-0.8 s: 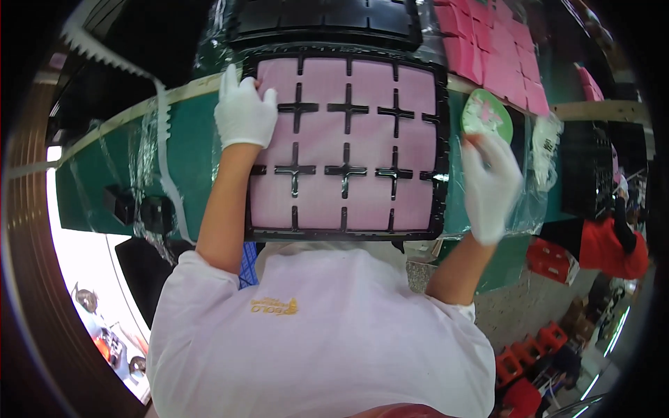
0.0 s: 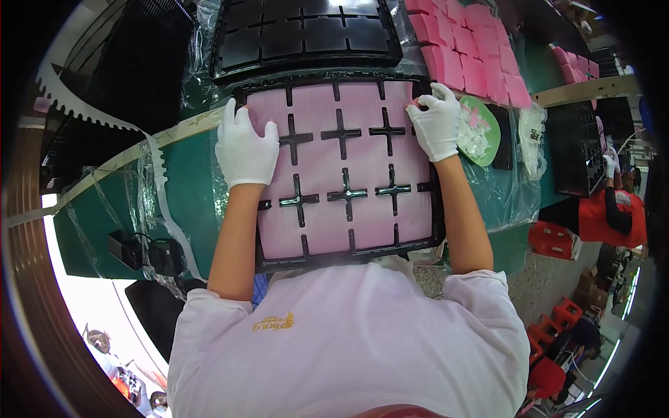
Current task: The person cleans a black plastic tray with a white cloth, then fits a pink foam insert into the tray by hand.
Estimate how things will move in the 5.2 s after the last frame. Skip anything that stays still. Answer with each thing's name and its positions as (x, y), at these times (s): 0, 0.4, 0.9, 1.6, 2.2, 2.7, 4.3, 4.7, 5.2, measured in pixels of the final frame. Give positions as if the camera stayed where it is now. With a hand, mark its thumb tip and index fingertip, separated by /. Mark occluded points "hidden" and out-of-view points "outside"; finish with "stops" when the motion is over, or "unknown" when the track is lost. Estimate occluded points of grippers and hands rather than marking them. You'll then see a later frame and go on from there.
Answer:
pink foam insert sheet: (343, 167) (343, 170) (338, 183) (351, 233) (354, 240) (356, 242) (353, 259) (347, 256) (352, 267)
left hand: (270, 124)/(248, 111) (270, 123)/(247, 109) (273, 130)/(240, 101) (294, 230)/(304, 205) (300, 247)/(303, 232) (299, 247)/(301, 231) (294, 265)/(286, 259) (292, 266)/(284, 260) (297, 274)/(286, 268)
right hand: (413, 106)/(419, 103) (414, 124)/(415, 122) (420, 190)/(424, 186) (457, 214)/(452, 187) (455, 220)/(448, 184) (446, 194)/(440, 175) (437, 254)/(448, 251) (444, 240)/(446, 223) (429, 230)/(431, 230)

